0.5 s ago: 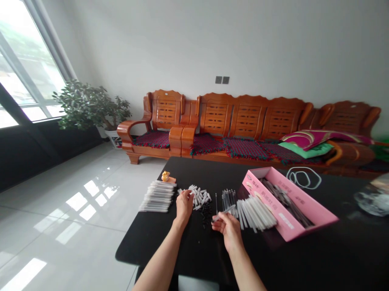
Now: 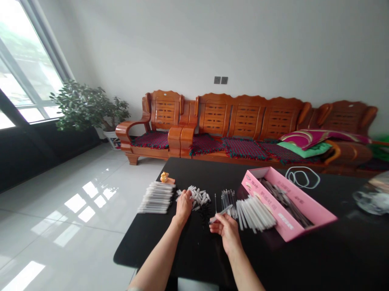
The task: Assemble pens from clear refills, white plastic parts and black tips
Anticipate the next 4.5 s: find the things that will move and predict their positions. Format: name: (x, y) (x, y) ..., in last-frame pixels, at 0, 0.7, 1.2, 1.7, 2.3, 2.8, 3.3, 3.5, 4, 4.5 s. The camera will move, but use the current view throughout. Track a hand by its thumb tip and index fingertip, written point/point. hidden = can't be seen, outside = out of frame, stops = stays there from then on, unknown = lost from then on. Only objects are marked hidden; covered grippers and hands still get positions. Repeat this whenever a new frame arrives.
translucent white pen barrel: (221, 213) (219, 214) (213, 217) (200, 215) (201, 214) (200, 213) (151, 193) (154, 195) hidden hidden
small white plastic pen cap: hidden hidden (191, 198) (190, 201) (195, 204) (196, 205) hidden hidden hidden hidden
left hand: (191, 199)/(192, 196) (196, 206)/(198, 207) (196, 200)/(196, 198) (193, 197)/(193, 196) (196, 198)/(195, 204) (196, 198)/(195, 204) (147, 186)/(146, 188) (146, 190)/(145, 191) (145, 194)/(145, 192) (170, 198)/(170, 194)
right hand: (215, 213)/(216, 217) (212, 214)/(214, 217) (209, 218)/(209, 220) (202, 218)/(200, 226) (202, 217)/(202, 227) (204, 214)/(200, 222) (218, 218)/(213, 223) (220, 221)/(216, 224) (240, 218)/(239, 221) (235, 217)/(237, 223)

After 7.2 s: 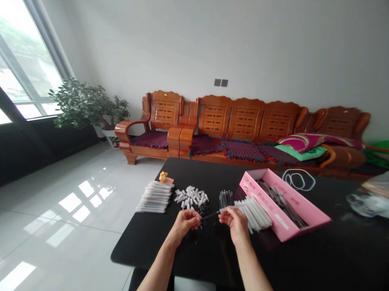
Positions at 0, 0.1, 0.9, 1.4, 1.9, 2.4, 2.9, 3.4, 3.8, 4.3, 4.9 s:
translucent white pen barrel: (230, 209) (228, 209) (230, 210) (229, 211) (222, 209) stops
left hand: (202, 218)/(201, 220) (204, 217)/(202, 219) (211, 223)/(213, 222) (212, 215)/(213, 216) (209, 213)/(208, 213) (209, 213)/(208, 215) (211, 212)/(208, 214) (211, 213)/(208, 212) (207, 207)/(208, 216) (208, 210)/(207, 213) (209, 210)/(207, 217)
right hand: (227, 208)/(228, 209) (225, 208)/(225, 210) (228, 210)/(228, 209) (226, 210)/(225, 210) (218, 209)/(218, 210) stops

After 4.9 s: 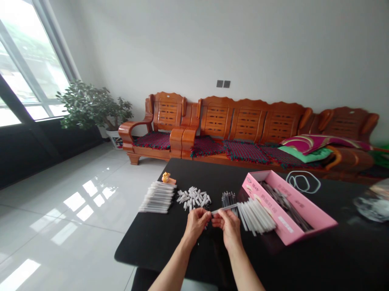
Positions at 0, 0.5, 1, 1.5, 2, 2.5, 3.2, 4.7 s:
translucent white pen barrel: (224, 209) (224, 210) (224, 210) (223, 210) (225, 212) (221, 215) (222, 216) (200, 213)
left hand: (211, 211)/(209, 218) (211, 212)/(209, 219) (212, 213)/(209, 219) (212, 214)/(209, 218) (200, 206)/(200, 208) (192, 210)/(194, 207) (196, 214)/(199, 210) (194, 201)/(191, 202)
right hand: (219, 208)/(219, 212) (219, 209)/(219, 212) (218, 209)/(218, 213) (218, 210)/(218, 214) (220, 212)/(221, 216) (218, 216)/(217, 219) (220, 217)/(217, 219) (204, 214)/(201, 224)

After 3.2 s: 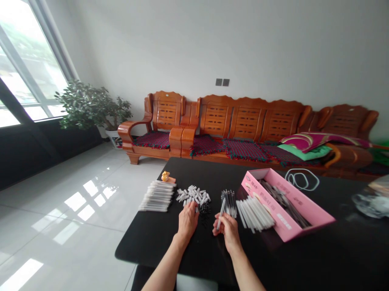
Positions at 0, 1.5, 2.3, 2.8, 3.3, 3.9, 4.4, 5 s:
translucent white pen barrel: (221, 214) (199, 211) (169, 193) (155, 194) hidden hidden hidden hidden
left hand: (196, 212)/(198, 208) (193, 199)/(190, 201) (175, 192)/(172, 192) (148, 189)/(146, 191) (149, 191)/(147, 190) (178, 207)/(179, 204) (206, 209)/(209, 210) (219, 209)/(217, 207)
right hand: (219, 215)/(217, 216) (204, 212)/(200, 222) (209, 208)/(202, 216) (218, 215)/(214, 220) (243, 215)/(242, 218) (237, 218)/(236, 220) (231, 217)/(230, 221) (231, 217)/(230, 222)

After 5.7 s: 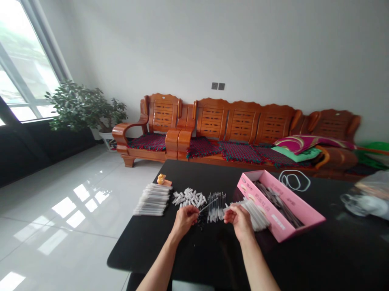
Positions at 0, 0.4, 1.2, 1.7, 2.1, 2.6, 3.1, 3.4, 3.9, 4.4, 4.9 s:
translucent white pen barrel: (233, 208) (231, 205) (223, 211) (224, 213) (223, 213) (218, 211) stops
left hand: (197, 215)/(199, 214) (195, 219)/(197, 218) (197, 206)/(200, 206) (194, 214)/(199, 212) (195, 215)/(198, 214) (200, 209)/(201, 208) (203, 210)/(203, 210) (204, 210)/(203, 210) (205, 210)/(204, 211) (200, 207)/(202, 207) (204, 210)/(203, 209)
right hand: (230, 207)/(231, 207) (228, 203)/(230, 205) (221, 211)/(222, 211) (223, 212)/(223, 210) (222, 212)/(222, 211) (214, 211)/(216, 210) stops

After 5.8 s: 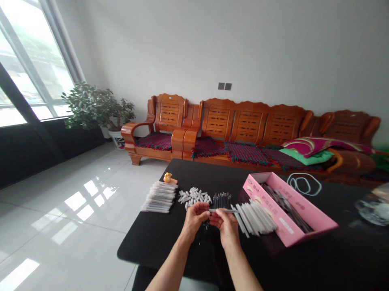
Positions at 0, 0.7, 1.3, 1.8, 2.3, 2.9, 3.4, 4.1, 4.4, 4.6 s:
translucent white pen barrel: (222, 210) (222, 213) (222, 214) (221, 216) (217, 217) (202, 215) stops
small white plastic pen cap: hidden hidden hidden hidden hidden (188, 202) (190, 202) (195, 204) stops
left hand: (211, 212)/(209, 207) (207, 206)/(207, 218) (209, 212)/(206, 219) (183, 204)/(183, 203) (184, 207)/(185, 202) (190, 197)/(189, 199) (193, 199)/(191, 202) (197, 201)/(196, 206) stops
right hand: (216, 209)/(218, 210) (216, 211)/(217, 211) (216, 212)/(217, 213) (217, 219)/(219, 221) (215, 220)/(215, 223) (206, 222)/(205, 227) (205, 222)/(205, 227) (205, 218)/(205, 229) (206, 215)/(205, 226) (207, 215)/(205, 225)

